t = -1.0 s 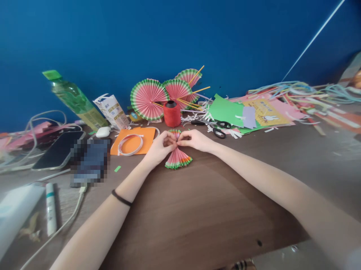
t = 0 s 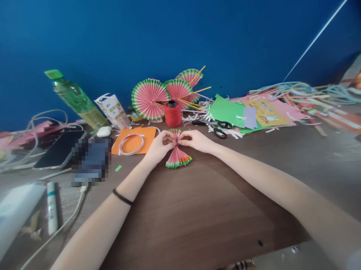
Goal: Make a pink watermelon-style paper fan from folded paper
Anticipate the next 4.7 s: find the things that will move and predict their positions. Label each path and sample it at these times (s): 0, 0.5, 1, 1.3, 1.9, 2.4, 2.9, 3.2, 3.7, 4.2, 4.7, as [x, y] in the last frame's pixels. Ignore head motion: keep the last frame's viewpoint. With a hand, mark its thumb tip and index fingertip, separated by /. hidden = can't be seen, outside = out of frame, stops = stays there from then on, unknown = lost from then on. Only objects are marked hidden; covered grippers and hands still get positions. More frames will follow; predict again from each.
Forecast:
left hand: [177, 145]/[174, 139] [177, 144]/[174, 140] [178, 144]/[174, 140] [175, 142]/[174, 138] [175, 140]/[173, 137] [177, 142]/[177, 141] [177, 143]/[177, 144] [177, 142]/[177, 144] [175, 143]/[175, 144] [173, 145]/[175, 145] [169, 144]/[172, 145]
right hand: [178, 143]/[179, 144] [177, 144]/[179, 144] [177, 144]/[179, 145] [179, 141]/[176, 140] [179, 140]/[179, 144] [180, 141]/[179, 143] [179, 142]/[176, 144] [179, 142]/[176, 143] [181, 142]/[179, 143] [184, 142]/[184, 143] [187, 145]/[186, 145]

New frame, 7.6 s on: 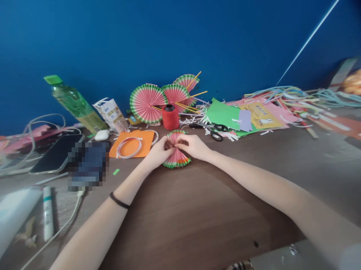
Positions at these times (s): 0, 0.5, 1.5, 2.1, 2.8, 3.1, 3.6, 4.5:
black-handled scissors: [214, 130] [214, 130] [211, 129] [211, 132] [210, 129] [208, 137] [204, 136] [196, 139]
right hand: [176, 146]/[176, 148] [175, 145]/[175, 147] [223, 132]/[214, 127] [215, 140]/[213, 131] [215, 133]/[203, 129] [210, 142]/[200, 140] [203, 145]/[195, 140] [197, 145]/[188, 142]

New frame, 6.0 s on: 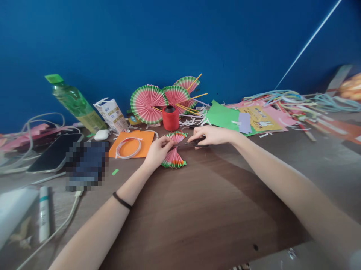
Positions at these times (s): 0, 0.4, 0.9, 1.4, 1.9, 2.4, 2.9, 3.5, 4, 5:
black-handled scissors: [194, 141] [194, 141] [192, 142] [191, 142] [190, 143] [189, 143] stops

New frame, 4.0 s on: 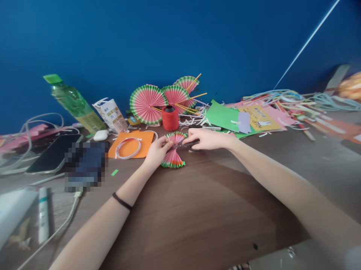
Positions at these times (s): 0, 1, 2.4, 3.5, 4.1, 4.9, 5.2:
pink pleated paper bundle with green edges: [175, 149] [174, 148] [174, 149] [173, 149] [174, 149] [179, 141] [182, 141]
black-handled scissors: [188, 143] [187, 144] [185, 145] [211, 136] [210, 131] stops
left hand: [175, 141]/[172, 146] [175, 140]/[172, 145] [174, 140]/[171, 145] [134, 137]/[141, 127] [175, 153]/[172, 154] [181, 147]/[179, 146] [185, 149]/[182, 149]
right hand: [190, 149]/[181, 148] [189, 150]/[182, 149] [189, 150]/[179, 148] [205, 132]/[200, 128] [182, 150]/[176, 150] [177, 145]/[177, 143] [180, 144]/[180, 143]

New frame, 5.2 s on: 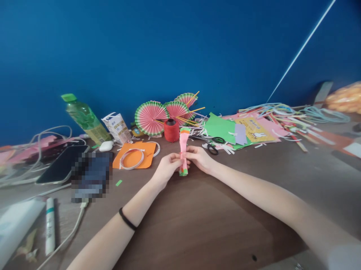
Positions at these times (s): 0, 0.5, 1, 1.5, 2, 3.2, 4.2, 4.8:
pink pleated paper bundle with green edges: [183, 152] [183, 153] [186, 154] [183, 153] [176, 152] [172, 149] [183, 158] [182, 160]
left hand: [187, 160]/[184, 160] [186, 161]/[184, 161] [191, 163]/[186, 164] [189, 161]/[185, 158] [185, 158]/[178, 157] [176, 149]/[174, 151] [186, 162]/[185, 163] [187, 164]/[184, 165]
right hand: [182, 155]/[182, 154] [183, 152]/[182, 153] [183, 154]/[182, 154] [187, 151]/[183, 152] [180, 159]/[175, 149] [180, 156]/[178, 153] [183, 162]/[179, 158] [183, 159]/[178, 157]

